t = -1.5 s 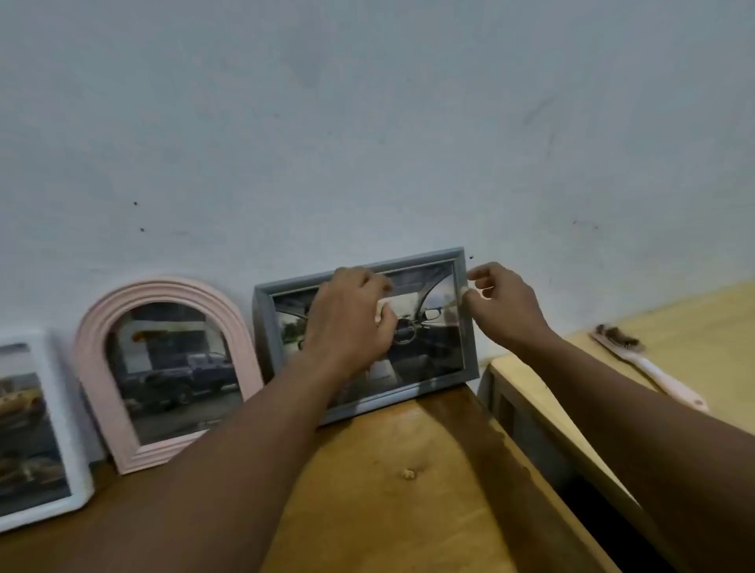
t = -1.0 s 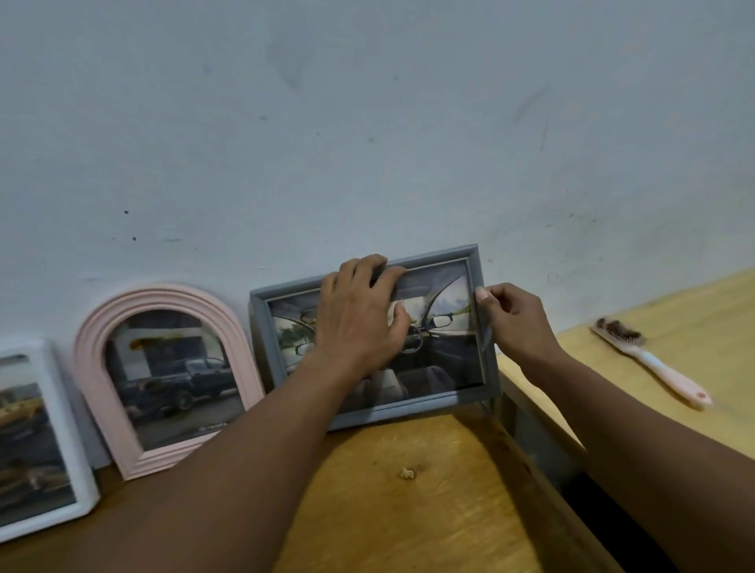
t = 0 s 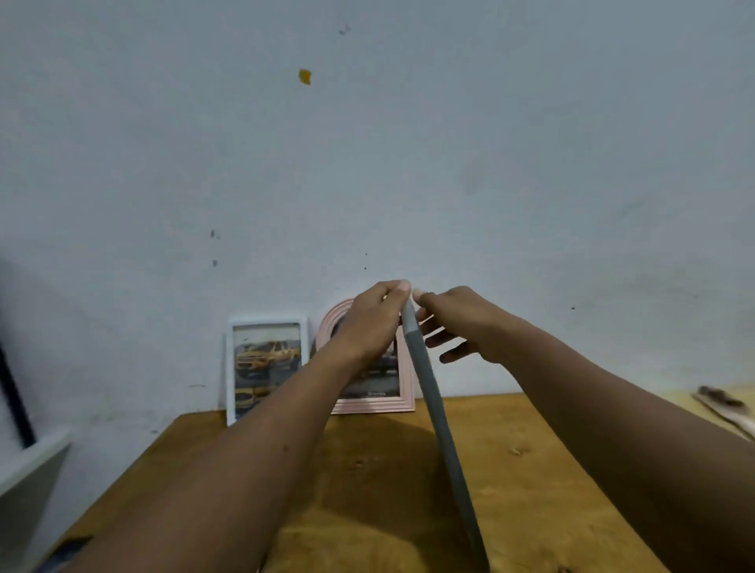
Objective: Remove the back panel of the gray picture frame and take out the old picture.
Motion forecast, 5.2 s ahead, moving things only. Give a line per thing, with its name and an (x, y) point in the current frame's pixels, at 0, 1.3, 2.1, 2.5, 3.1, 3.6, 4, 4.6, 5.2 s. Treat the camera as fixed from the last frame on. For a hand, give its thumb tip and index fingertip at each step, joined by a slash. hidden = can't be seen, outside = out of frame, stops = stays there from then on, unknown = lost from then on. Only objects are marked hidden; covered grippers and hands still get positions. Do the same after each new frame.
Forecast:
gray picture frame: (442, 419) (428, 512) (442, 491) (460, 481) (413, 479) (420, 513) (428, 553) stops
brown cardboard back panel: hidden (450, 494) (460, 476) (470, 469) (387, 410) (417, 485) (430, 565) outside outside
old picture, car interior with purple advert on reverse: hidden hidden (377, 513) (377, 513) (377, 513) (377, 513) (377, 513) (377, 513) (405, 477)
left hand: (403, 278)/(414, 285) (335, 442)/(335, 433) (347, 453)/(332, 427) (371, 504)/(352, 432) (338, 425)/(319, 406) (325, 456)/(295, 405) (313, 518)/(307, 450) outside/(339, 569) (341, 512)/(330, 488)
right hand: (416, 292)/(417, 322) (350, 524)/(350, 493) (365, 480)/(350, 443) (372, 471)/(357, 438) (393, 452)/(376, 415) (433, 445)/(445, 412) (496, 520)/(503, 480) outside (461, 483)/(487, 469)

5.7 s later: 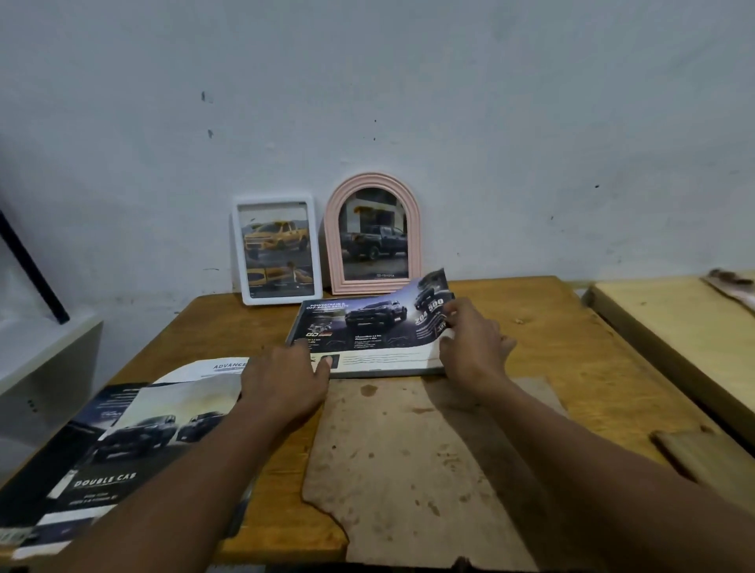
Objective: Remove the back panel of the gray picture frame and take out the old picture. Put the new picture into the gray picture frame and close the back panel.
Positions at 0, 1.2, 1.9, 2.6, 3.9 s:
old picture, car interior with purple advert on reverse: (380, 328) (557, 324) (552, 328) stops
new picture, Hilux Travo truck print: (65, 449) (65, 449) (65, 449) (110, 450) (361, 334)
left hand: (330, 355)/(309, 348) (532, 350)/(515, 351) (305, 349)/(302, 328) (213, 420)/(198, 390) (266, 365)/(261, 334)
right hand: (454, 339)/(445, 310) (540, 350)/(542, 341) (335, 347)/(330, 327) (237, 417)/(230, 381) (409, 287)/(390, 270)

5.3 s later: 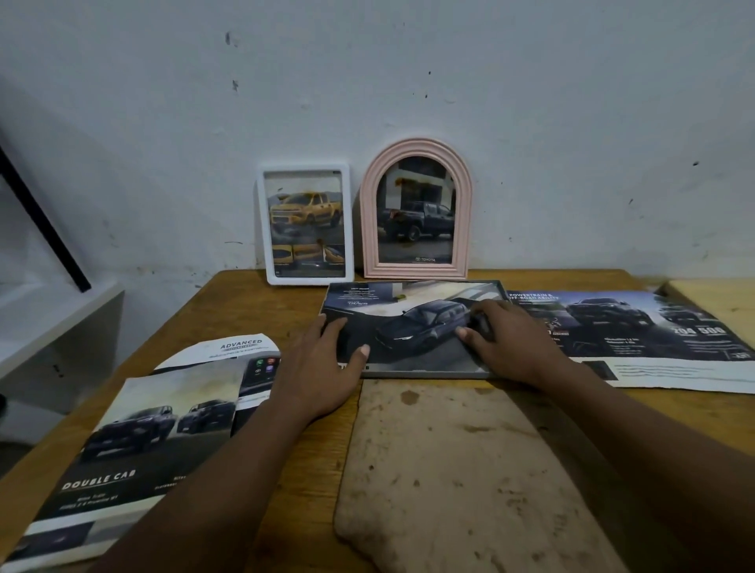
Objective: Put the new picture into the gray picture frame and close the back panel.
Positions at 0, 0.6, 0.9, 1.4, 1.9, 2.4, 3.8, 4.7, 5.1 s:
brown cardboard back panel: (484, 473) (484, 473) (484, 473) (513, 519) (470, 424) (419, 311) (426, 344) (428, 350) (436, 351)
new picture, Hilux Travo truck print: (413, 328) (416, 333) (425, 342) (428, 366) hidden hidden hidden hidden hidden
left hand: (364, 345)/(343, 316) (348, 340)/(337, 315) (361, 355)/(341, 323) (411, 468)/(389, 406) (393, 407)/(375, 352) (376, 310)/(360, 282) (376, 318)/(359, 289) (392, 331)/(382, 287) (420, 331)/(409, 292)
right hand: (458, 329)/(469, 312) (475, 325)/(483, 305) (540, 358)/(554, 332) (606, 457)/(619, 420) (554, 393)/(553, 379) (474, 298)/(476, 291) (475, 319)/(490, 304) (466, 317)/(477, 287) (463, 321)/(460, 288)

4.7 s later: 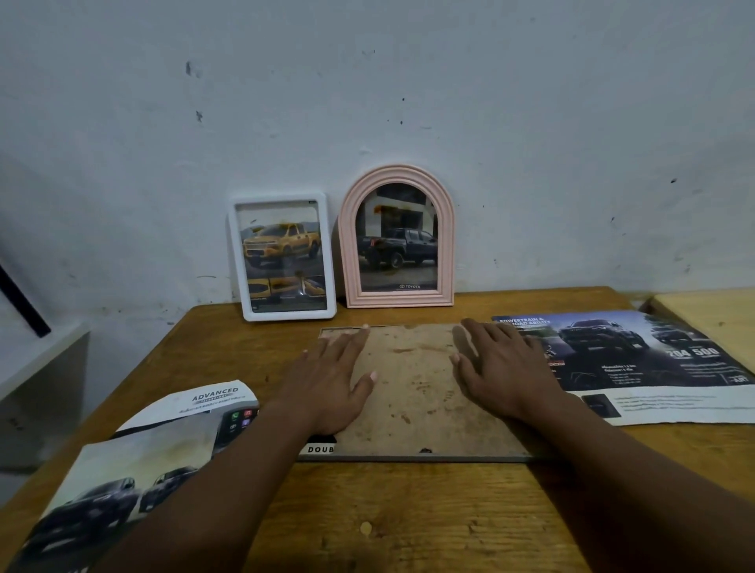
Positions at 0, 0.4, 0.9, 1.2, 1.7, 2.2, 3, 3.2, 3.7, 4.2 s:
gray picture frame: (419, 399) (419, 399) (419, 399) (419, 399) (428, 398) (525, 349) (410, 348) (398, 374) (436, 444) (440, 438)
brown cardboard back panel: (416, 391) (425, 392) (421, 393) (422, 392) (424, 385) (500, 326) hidden hidden hidden hidden
new picture, Hilux Travo truck print: hidden hidden hidden hidden hidden hidden (413, 334) (397, 364) (436, 443) (439, 438)
left hand: (377, 370)/(365, 322) (408, 369)/(394, 325) (423, 365)/(410, 319) (424, 365)/(401, 315) (370, 375)/(355, 345) (450, 345)/(422, 311) (364, 180)/(353, 144) (295, 279)/(294, 239) (373, 438)/(332, 386) (575, 475)/(543, 393)
right hand: (455, 351)/(464, 317) (451, 357)/(447, 318) (448, 355)/(447, 313) (455, 354)/(465, 325) (512, 358)/(521, 344) (616, 208)/(596, 218) (430, 246)/(431, 238) (472, 355)/(486, 328) (526, 428)/(543, 392) (637, 440)/(633, 394)

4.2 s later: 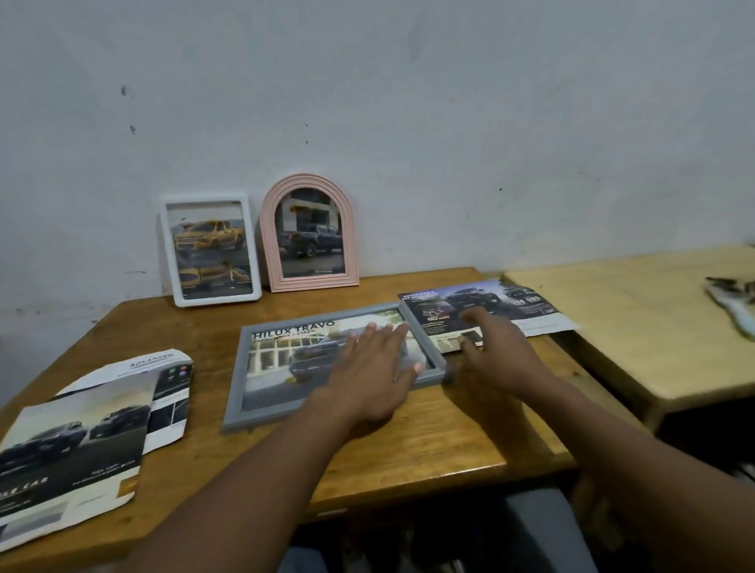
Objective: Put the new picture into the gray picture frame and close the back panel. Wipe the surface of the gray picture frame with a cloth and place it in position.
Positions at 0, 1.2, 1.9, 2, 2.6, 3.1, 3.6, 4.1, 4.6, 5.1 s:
tan wiping cloth: hidden (400, 324) (269, 341) (269, 341) (316, 327) (333, 331) (381, 324) (280, 358) (352, 344) (331, 351)
left hand: (419, 361)/(406, 320) (296, 323)/(283, 298) (254, 345)/(241, 307) (254, 344)/(237, 308) (264, 340)/(242, 316) (269, 341)/(252, 316) (268, 337)/(252, 320) (257, 336)/(246, 319) stops
right hand: (458, 338)/(458, 314) (395, 296)/(380, 287) (271, 346)/(255, 338) (273, 349)/(256, 337) (298, 344)/(286, 336) (327, 340)/(329, 319) (366, 345)/(379, 336) (282, 367)/(273, 356) (360, 352)/(340, 342) (336, 365)/(334, 358)

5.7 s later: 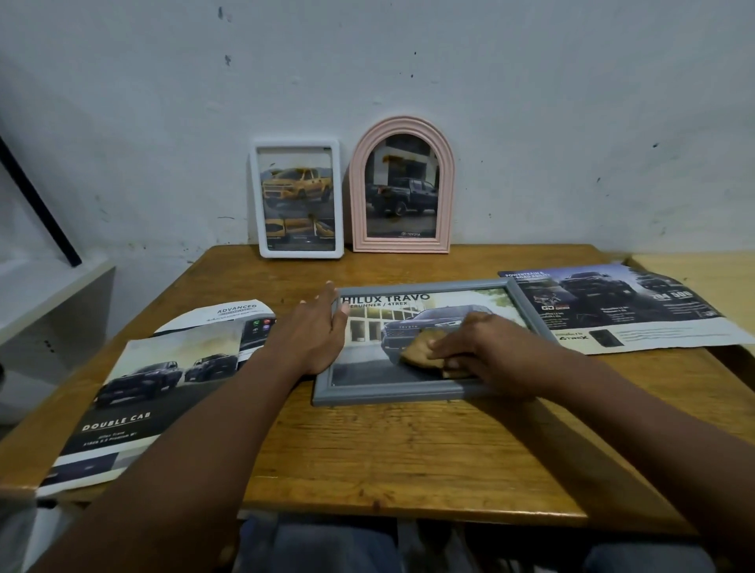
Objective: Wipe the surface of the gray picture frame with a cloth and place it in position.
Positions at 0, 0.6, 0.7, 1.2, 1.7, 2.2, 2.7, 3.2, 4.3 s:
tan wiping cloth: (429, 351) (373, 351) (352, 357) (477, 362) (560, 293) (502, 300) (532, 348) (445, 365) (364, 374)
left hand: (346, 302)/(331, 283) (345, 302)/(334, 285) (342, 302)/(334, 285) (344, 304)/(337, 288) (375, 302)/(358, 273) (496, 333)/(479, 304) (487, 329)/(478, 306) (429, 278)/(442, 283) (347, 368)/(342, 336)
right hand: (446, 362)/(426, 350) (378, 365)/(371, 364) (356, 375)/(345, 372) (493, 366)/(481, 363) (586, 263)/(570, 293) (511, 303)/(498, 300) (541, 358)/(525, 338) (440, 388)/(429, 354) (473, 348)/(466, 313)

